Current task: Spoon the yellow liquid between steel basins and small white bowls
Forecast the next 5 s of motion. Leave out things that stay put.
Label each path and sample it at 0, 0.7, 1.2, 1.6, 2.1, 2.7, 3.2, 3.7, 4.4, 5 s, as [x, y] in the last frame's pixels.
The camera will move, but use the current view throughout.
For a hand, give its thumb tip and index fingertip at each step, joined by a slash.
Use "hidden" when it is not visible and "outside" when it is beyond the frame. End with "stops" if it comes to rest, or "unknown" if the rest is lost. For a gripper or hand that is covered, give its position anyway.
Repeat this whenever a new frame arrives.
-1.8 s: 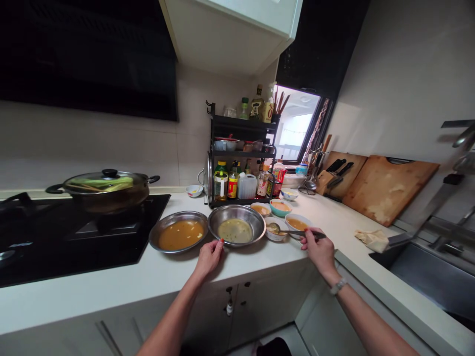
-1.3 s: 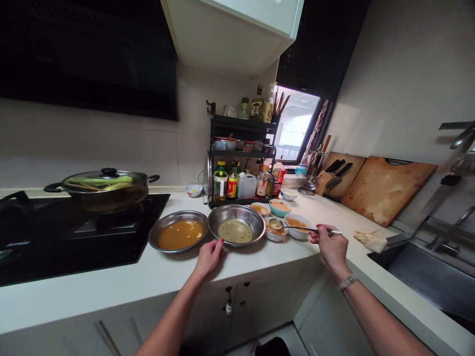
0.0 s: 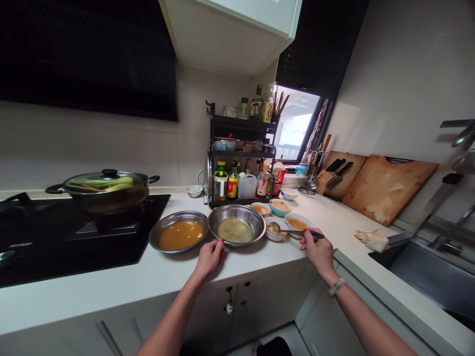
long-handled steel ladle: [294, 231] [298, 222] [273, 224] [299, 229] [299, 232] [288, 220] [291, 221] [296, 233] [299, 224] [284, 221]
right hand: [305, 228]/[304, 229] [314, 216]/[315, 219] [285, 230]/[281, 226] [307, 226]/[306, 226] [313, 226]/[314, 228] [302, 214]/[304, 216] [300, 227]/[298, 224] [308, 227]/[310, 231] [315, 217]/[317, 221] [295, 228]/[293, 224]

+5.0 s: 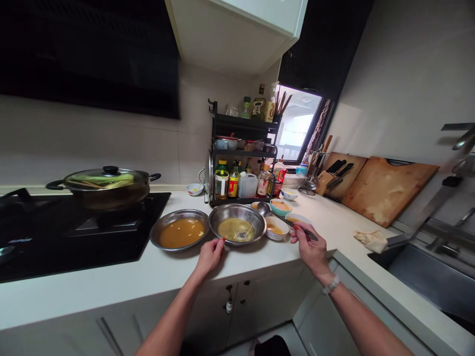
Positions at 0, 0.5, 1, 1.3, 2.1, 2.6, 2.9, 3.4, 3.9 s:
long-handled steel ladle: [285, 221] [295, 233] [301, 230] [298, 222] [296, 229] [297, 233] [302, 227] [280, 220] [297, 226]
left hand: [225, 238]/[222, 254] [225, 238]/[222, 254] [224, 239]/[222, 254] [224, 238]/[222, 254] [224, 238]/[222, 254] [224, 239]/[221, 255] [225, 238]/[222, 254] [224, 238]/[222, 255] [225, 234]/[223, 244]
right hand: [296, 228]/[294, 224] [306, 228]/[306, 231] [315, 224]/[316, 228] [314, 216]/[315, 219] [304, 230]/[302, 229] [311, 226]/[313, 229] [316, 221]/[318, 224] [291, 216]/[291, 218] [307, 228]/[304, 227]

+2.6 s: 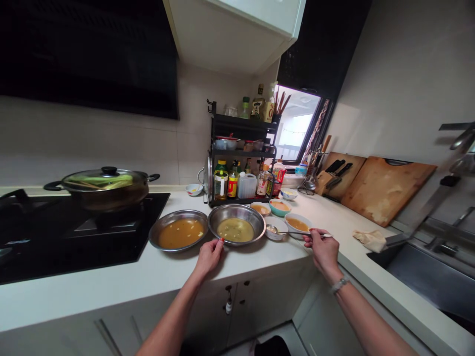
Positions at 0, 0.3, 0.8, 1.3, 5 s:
long-handled steel ladle: [296, 232] [301, 227] [279, 220] [296, 226] [292, 221]
left hand: [224, 239]/[221, 255] [224, 238]/[221, 255] [224, 238]/[221, 255] [224, 234]/[222, 244] [276, 234]/[270, 226]
right hand: [310, 226]/[312, 229] [315, 221]/[317, 223] [290, 215]/[290, 217] [305, 228]/[303, 226] [304, 227]/[297, 224]

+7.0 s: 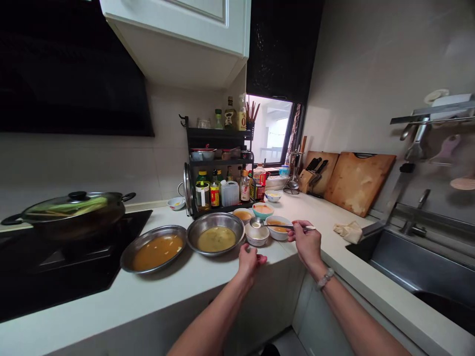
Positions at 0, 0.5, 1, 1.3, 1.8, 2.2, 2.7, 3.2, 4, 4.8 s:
long-handled steel ladle: [280, 225] [246, 225] [291, 229] [297, 231] [302, 227] [270, 219] [266, 218] [293, 231] [288, 224] [282, 222]
left hand: [257, 245]/[250, 243] [210, 260]/[214, 262] [205, 260]/[209, 268] [203, 261]/[208, 269] stops
right hand: [292, 219]/[293, 222] [256, 230]/[253, 228] [299, 227]/[299, 227] [307, 225]/[309, 228] [313, 219]/[318, 221] [281, 212]/[285, 214] [275, 224]/[273, 220] [302, 226]/[302, 228] [300, 217]/[304, 217] [289, 222]/[289, 221]

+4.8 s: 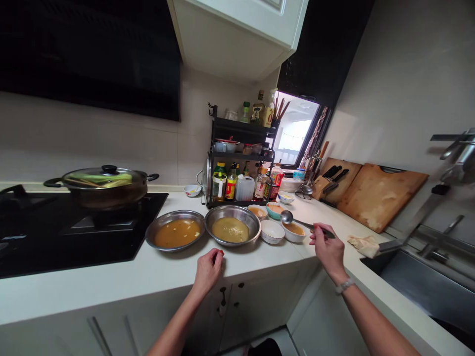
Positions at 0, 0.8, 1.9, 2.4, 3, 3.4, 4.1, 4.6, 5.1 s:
long-handled steel ladle: [306, 224] [319, 235] [270, 219] [314, 228] [317, 233] [314, 229] [268, 222] [304, 220] [313, 232]
right hand: [315, 226]/[312, 225] [335, 231]/[337, 234] [281, 224]/[278, 222] [321, 225]/[320, 226] [332, 229]/[333, 232] [330, 224]/[334, 227] [279, 221]/[278, 221] [314, 221]/[313, 220] [323, 228]/[321, 229]

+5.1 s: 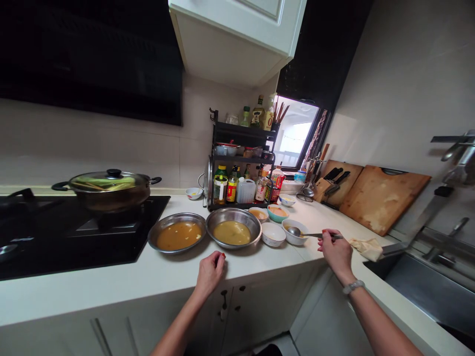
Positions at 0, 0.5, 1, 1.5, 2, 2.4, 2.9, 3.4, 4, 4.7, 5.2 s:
long-handled steel ladle: [314, 234] [318, 234] [318, 235] [315, 236] [315, 231] [283, 224] [296, 221] [315, 238] [320, 236] [310, 230] [278, 222]
right hand: [323, 230]/[322, 231] [333, 230]/[336, 233] [334, 231]/[335, 233] [326, 232]/[326, 234] [329, 226]/[331, 227] [297, 218]/[299, 221] [309, 227]/[306, 224] [325, 233]/[324, 235] [335, 233]/[338, 235] [326, 225]/[329, 227] [293, 215]/[296, 217]

